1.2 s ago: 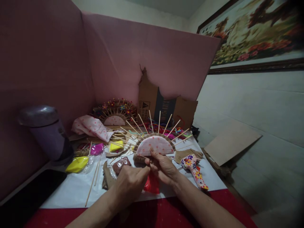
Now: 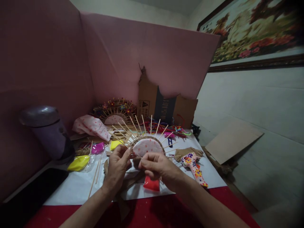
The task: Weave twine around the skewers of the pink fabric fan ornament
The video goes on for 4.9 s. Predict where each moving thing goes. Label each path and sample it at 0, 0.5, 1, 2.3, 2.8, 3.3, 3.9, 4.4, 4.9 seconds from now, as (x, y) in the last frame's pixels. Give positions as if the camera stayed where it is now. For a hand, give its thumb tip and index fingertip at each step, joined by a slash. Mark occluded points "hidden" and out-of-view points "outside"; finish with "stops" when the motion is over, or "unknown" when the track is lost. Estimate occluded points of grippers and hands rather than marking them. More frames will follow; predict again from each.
left hand: (133, 147)/(129, 151) (144, 154)/(139, 154) (143, 151)/(137, 153) (138, 148)/(134, 148) (137, 149)/(134, 152) (137, 149)/(134, 152) (138, 149)/(134, 149) stops
right hand: (142, 159)/(143, 166) (144, 135)/(143, 141) (144, 136)/(142, 138) (145, 148)/(142, 153) (137, 163)/(134, 169) (140, 158)/(138, 163) (147, 148)/(143, 148) stops

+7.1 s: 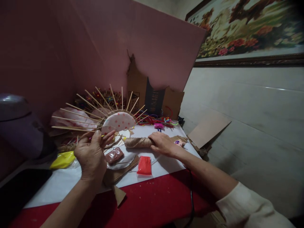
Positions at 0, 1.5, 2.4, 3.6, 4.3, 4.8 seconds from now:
pink fabric fan ornament with skewers: (118, 120) (124, 127) (128, 129) (128, 130) stops
spool of jute twine: (142, 143) (125, 150) stops
dark blue utility knife: (160, 130) (159, 120) (114, 140) (119, 139) stops
left hand: (104, 131)/(99, 133) (110, 134)/(107, 137) (114, 136)/(114, 136) stops
right hand: (153, 145)/(149, 141) (159, 124)/(160, 126) (125, 138)/(131, 149) (128, 141)/(125, 142) (127, 142)/(121, 142) (127, 141)/(121, 144)

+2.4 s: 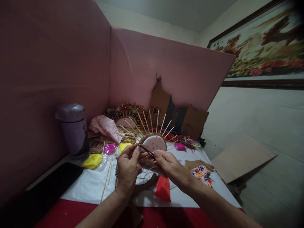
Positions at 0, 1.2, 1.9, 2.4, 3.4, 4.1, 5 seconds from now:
dark blue utility knife: (149, 152) (149, 151) (147, 152) (147, 151) (182, 139) (178, 150) (178, 150)
right hand: (152, 151)/(154, 163) (153, 155)/(149, 154) (151, 155)/(145, 154) (152, 154)/(146, 156) (183, 143)/(184, 143) (202, 146)/(197, 143) (206, 178)/(206, 174)

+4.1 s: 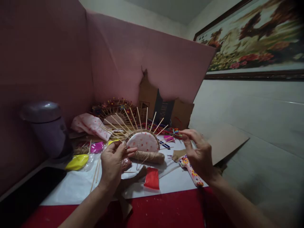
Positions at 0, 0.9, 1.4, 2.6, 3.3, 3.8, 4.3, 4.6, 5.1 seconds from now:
pink fabric fan ornament with skewers: (142, 140) (143, 139) (143, 139) (148, 141) stops
floral hot glue gun: (189, 167) (192, 163) (193, 164) (158, 149) (153, 150) stops
left hand: (128, 142)/(126, 145) (131, 144)/(128, 142) (131, 144)/(128, 144) (138, 147)/(137, 148) (137, 151)/(138, 149) stops
right hand: (186, 136)/(181, 135) (191, 166)/(192, 162) (194, 170)/(194, 165) (152, 158)/(164, 174) (147, 157)/(161, 173) (145, 160)/(161, 174) (147, 161)/(156, 173) (145, 159)/(163, 175) (145, 160)/(150, 170)

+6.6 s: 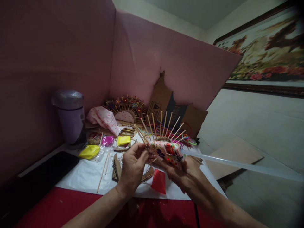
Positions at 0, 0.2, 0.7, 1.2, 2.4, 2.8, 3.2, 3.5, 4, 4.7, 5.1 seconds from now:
pink fabric fan ornament with skewers: (159, 141) (159, 141) (158, 147) (153, 136) (170, 146) (172, 145) (175, 148) (176, 150) stops
floral hot glue gun: (168, 153) (169, 153) (225, 140) hidden (204, 172) stops
left hand: (152, 149)/(151, 148) (152, 149)/(150, 147) (149, 145)/(145, 146) (141, 140)/(136, 139) (150, 147)/(146, 146) (154, 149)/(152, 149) (154, 149)/(153, 149) (153, 149)/(152, 150) stops
right hand: (160, 164)/(169, 176) (161, 164)/(172, 176) (209, 145)/(203, 145) unknown

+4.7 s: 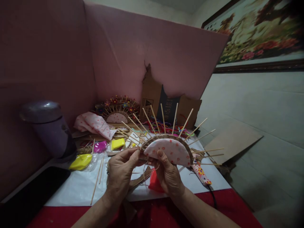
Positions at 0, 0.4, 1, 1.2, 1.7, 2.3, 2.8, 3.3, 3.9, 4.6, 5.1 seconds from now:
pink fabric fan ornament with skewers: (167, 149) (167, 149) (167, 151) (167, 152) (166, 153) (164, 154) (164, 150) (163, 148) (163, 147) stops
left hand: (141, 150)/(142, 150) (141, 150)/(142, 151) (140, 149)/(140, 151) (139, 150)/(139, 151) (137, 150)/(137, 154) (136, 153)/(134, 151) (140, 151)/(140, 151) (140, 149)/(141, 150) (139, 155)/(142, 151) (145, 158)/(146, 154) (140, 152)/(139, 150)
right hand: (158, 150)/(154, 148) (159, 150)/(154, 148) (158, 153)/(152, 150) (156, 154)/(151, 151) (154, 157)/(154, 154) (154, 158)/(152, 157) (158, 152)/(155, 150) (158, 150)/(157, 150) (158, 150)/(157, 150) (159, 148)/(156, 150) (161, 148)/(158, 149)

